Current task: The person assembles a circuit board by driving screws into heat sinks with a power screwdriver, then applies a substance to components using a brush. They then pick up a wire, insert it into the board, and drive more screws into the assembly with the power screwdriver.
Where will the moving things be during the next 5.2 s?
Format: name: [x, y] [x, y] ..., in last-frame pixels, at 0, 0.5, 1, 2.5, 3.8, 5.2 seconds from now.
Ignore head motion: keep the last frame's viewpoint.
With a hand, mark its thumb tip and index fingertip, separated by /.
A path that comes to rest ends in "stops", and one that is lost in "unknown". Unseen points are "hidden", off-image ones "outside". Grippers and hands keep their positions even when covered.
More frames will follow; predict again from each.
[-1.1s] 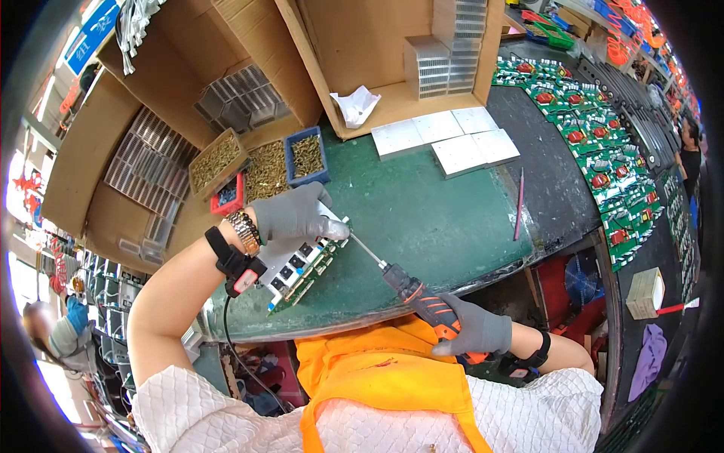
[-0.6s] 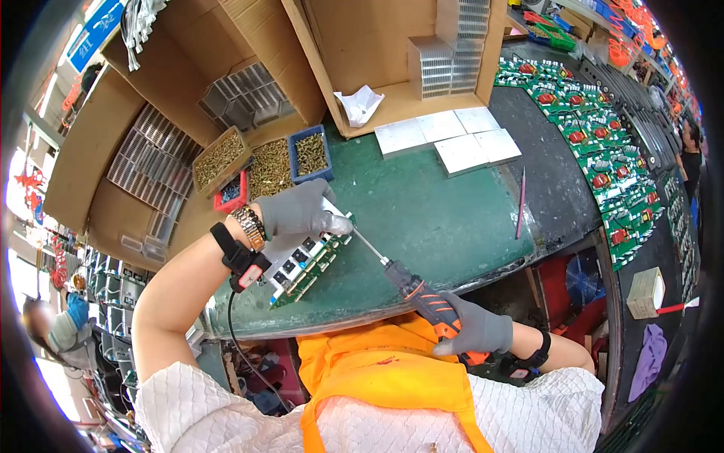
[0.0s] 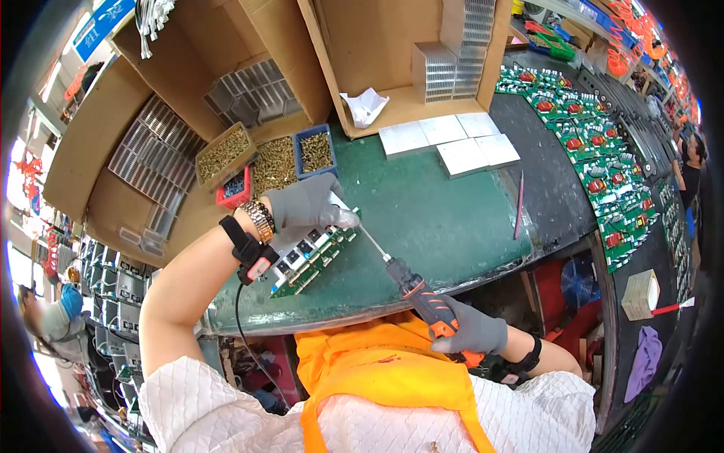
orange and black power screwdriver: [427, 302] [428, 256] [384, 216] [380, 221] [377, 219] [423, 307]
green circuit board with aluminium heat sinks: [310, 253] [329, 251] [314, 236] [314, 236] [314, 236] [322, 241]
small brass screw: hidden hidden hidden hidden [287, 130] [353, 223]
left hand: [358, 222]/[337, 201] [376, 241]/[367, 201] [284, 177]/[284, 165] [265, 138]/[269, 139] [279, 122]/[287, 127] [363, 220]/[352, 176]
right hand: [435, 351]/[424, 307] [420, 317]/[418, 261] [377, 279]/[376, 222] [379, 272]/[388, 211] [380, 277]/[382, 211] [423, 354]/[428, 298]

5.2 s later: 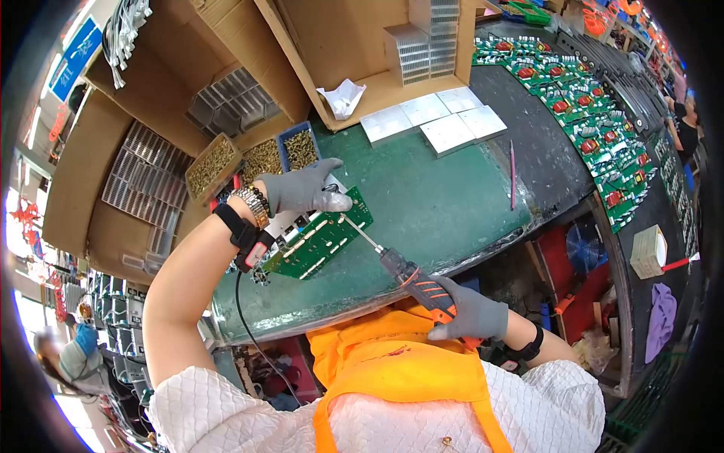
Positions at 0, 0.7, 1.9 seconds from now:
orange and black power screwdriver: [424, 290] [426, 302] [423, 307]
small brass screw: [343, 214] [346, 229] [347, 227]
left hand: [351, 210]/[337, 168] [355, 192]/[341, 173] [337, 181]/[342, 181]
right hand: [430, 338]/[429, 280] [439, 348]/[423, 305] [430, 357]/[421, 314]

